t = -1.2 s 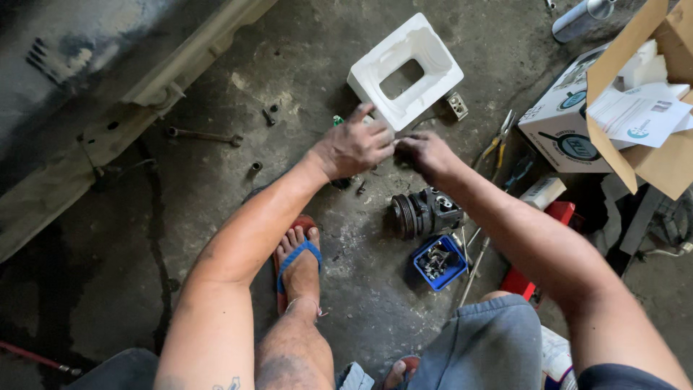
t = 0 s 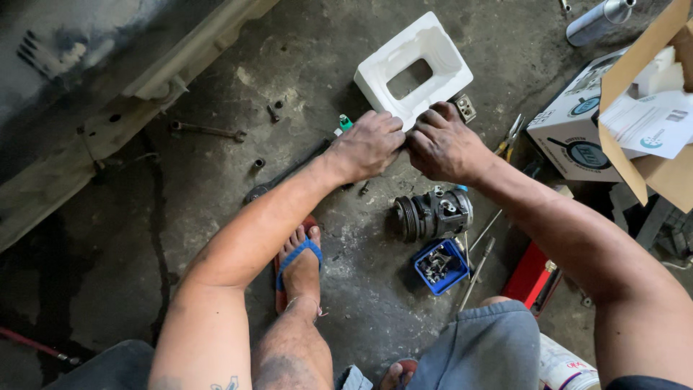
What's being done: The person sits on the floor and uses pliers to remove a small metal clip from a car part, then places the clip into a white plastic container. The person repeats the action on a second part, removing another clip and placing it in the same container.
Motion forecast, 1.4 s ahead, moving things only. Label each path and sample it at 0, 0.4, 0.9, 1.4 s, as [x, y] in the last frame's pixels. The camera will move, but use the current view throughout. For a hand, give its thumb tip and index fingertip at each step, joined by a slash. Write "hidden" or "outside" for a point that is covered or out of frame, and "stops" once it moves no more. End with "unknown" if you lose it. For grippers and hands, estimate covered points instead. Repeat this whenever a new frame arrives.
left hand: [399, 152]/[396, 144] [397, 146]/[393, 144] [367, 97]/[361, 56] [322, 118]/[318, 97]
right hand: [412, 154]/[413, 141] [409, 143]/[414, 146] [473, 97]/[454, 103] [414, 214]/[405, 218]

